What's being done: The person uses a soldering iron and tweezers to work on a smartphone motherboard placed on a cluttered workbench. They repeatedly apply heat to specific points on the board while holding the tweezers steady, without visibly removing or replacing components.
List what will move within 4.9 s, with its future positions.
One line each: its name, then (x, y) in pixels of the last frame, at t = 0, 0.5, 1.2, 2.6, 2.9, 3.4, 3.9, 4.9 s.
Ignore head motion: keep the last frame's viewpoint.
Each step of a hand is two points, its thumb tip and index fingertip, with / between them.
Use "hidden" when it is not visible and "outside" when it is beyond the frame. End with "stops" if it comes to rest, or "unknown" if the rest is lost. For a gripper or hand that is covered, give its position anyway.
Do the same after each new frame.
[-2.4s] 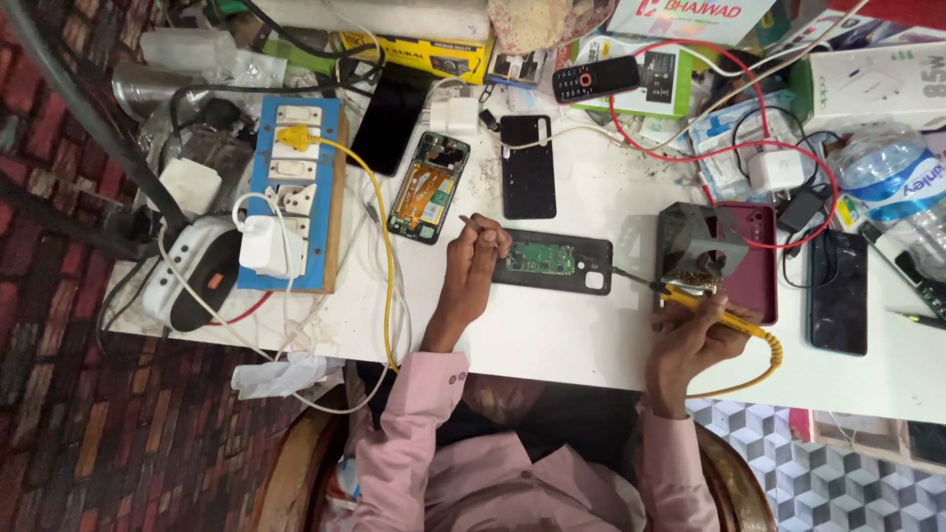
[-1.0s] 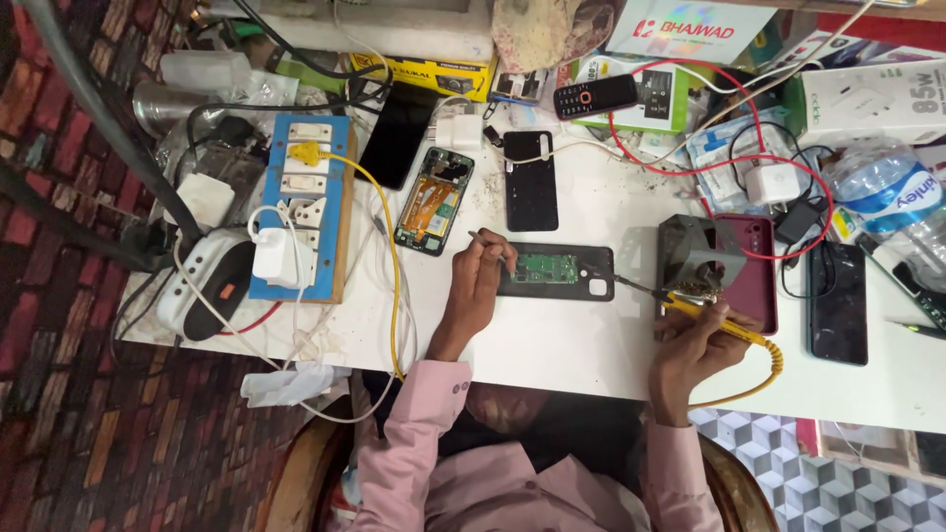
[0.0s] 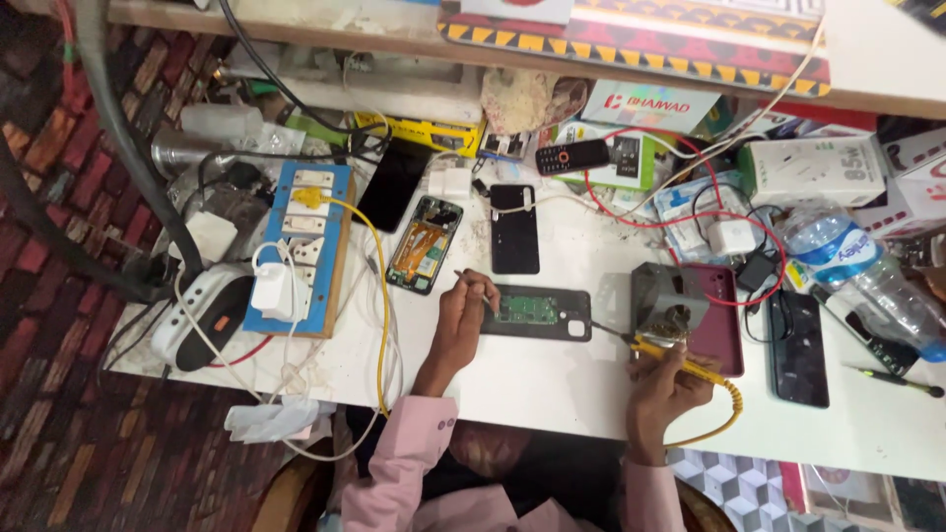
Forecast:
yellow soldering iron: (653, 350) (652, 351) (659, 347) (654, 349) (655, 351) (637, 335) (652, 345) (661, 360)
right hand: (681, 343)/(682, 353) (679, 343)/(679, 356) (694, 345)/(687, 349) (688, 345)/(674, 347) (684, 349)/(685, 353) (645, 325)/(652, 341) (677, 334)/(674, 347) (705, 371)/(701, 371)

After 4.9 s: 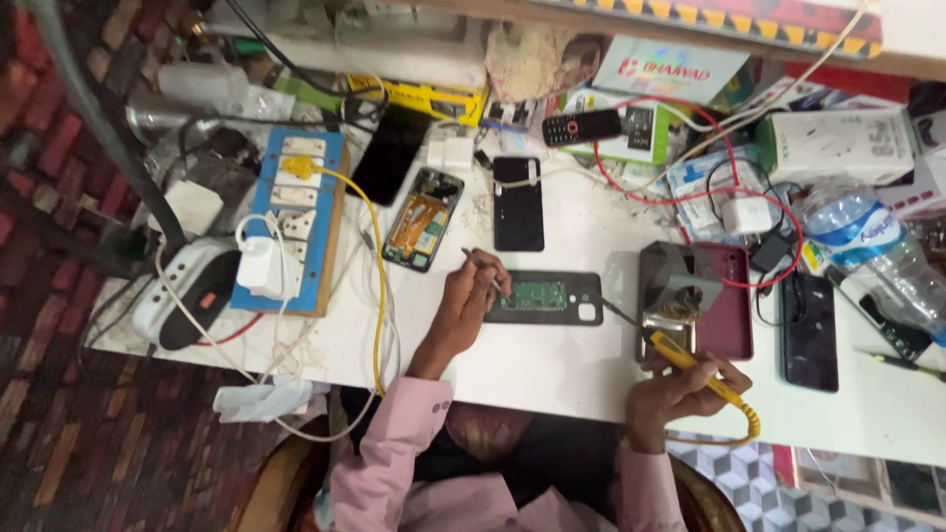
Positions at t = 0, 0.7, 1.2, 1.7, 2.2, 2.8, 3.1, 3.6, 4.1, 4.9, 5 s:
left hand: (489, 269)/(501, 280) (489, 263)/(498, 275) (484, 264)/(500, 275) (478, 256)/(494, 269) (473, 253)/(491, 268) (466, 252)/(485, 268) (469, 256)/(486, 268) (478, 260)/(495, 272) (486, 259)/(500, 264) stops
right hand: (718, 363)/(713, 362) (706, 366)/(697, 366) (712, 368)/(700, 366) (708, 365)/(697, 365) (714, 370)/(702, 365) (711, 370)/(697, 361) stops

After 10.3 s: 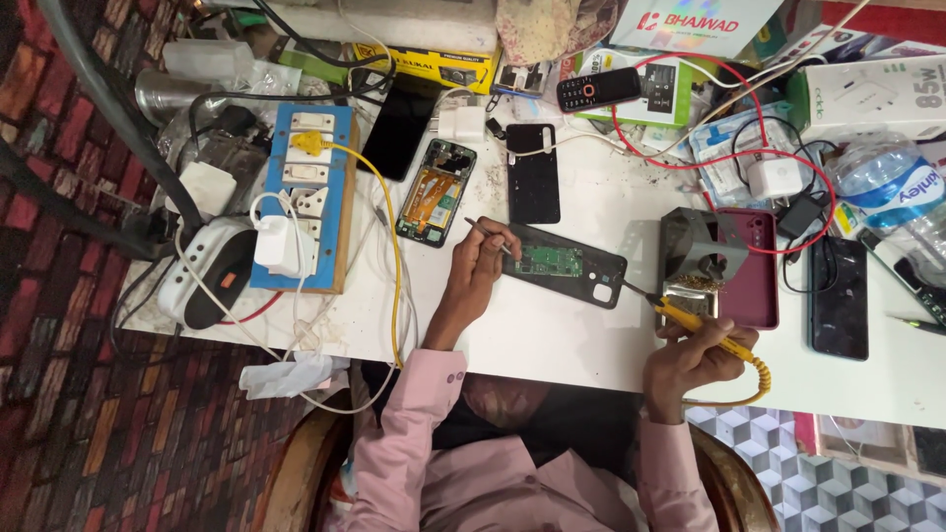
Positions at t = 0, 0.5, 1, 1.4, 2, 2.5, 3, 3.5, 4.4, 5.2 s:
right hand: (727, 323)/(712, 324) (728, 321)/(714, 322) (729, 319)/(708, 320) (730, 323)/(685, 327) (729, 318)/(714, 319) (731, 320)/(697, 323) (720, 320)/(679, 328) (729, 325)/(715, 326) (731, 316)/(712, 318) (741, 325)/(719, 329)

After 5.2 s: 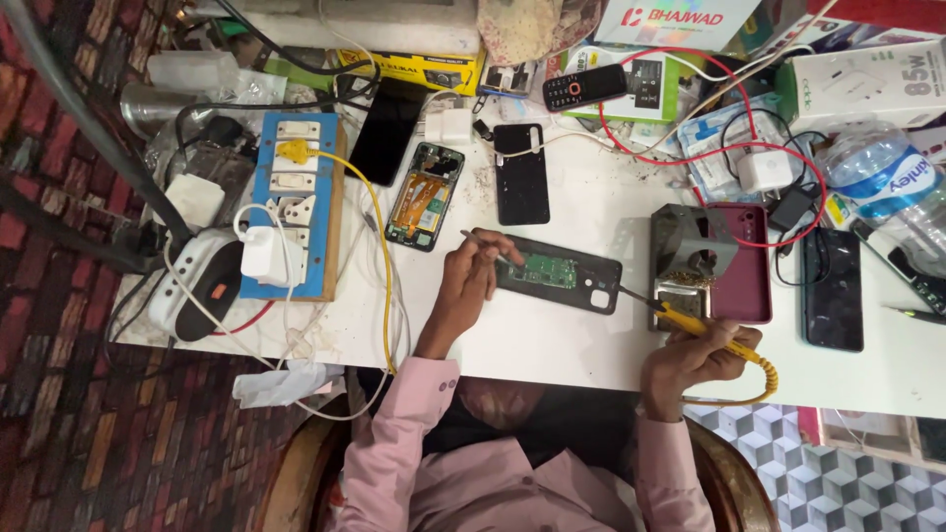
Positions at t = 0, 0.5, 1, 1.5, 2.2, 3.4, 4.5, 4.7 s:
right hand: (736, 324)/(715, 327) (734, 319)/(706, 334) (725, 318)/(685, 331) (736, 325)/(708, 330) (762, 314)/(723, 320) (738, 311)/(705, 322) (737, 302)/(705, 312) (739, 302)/(703, 312)

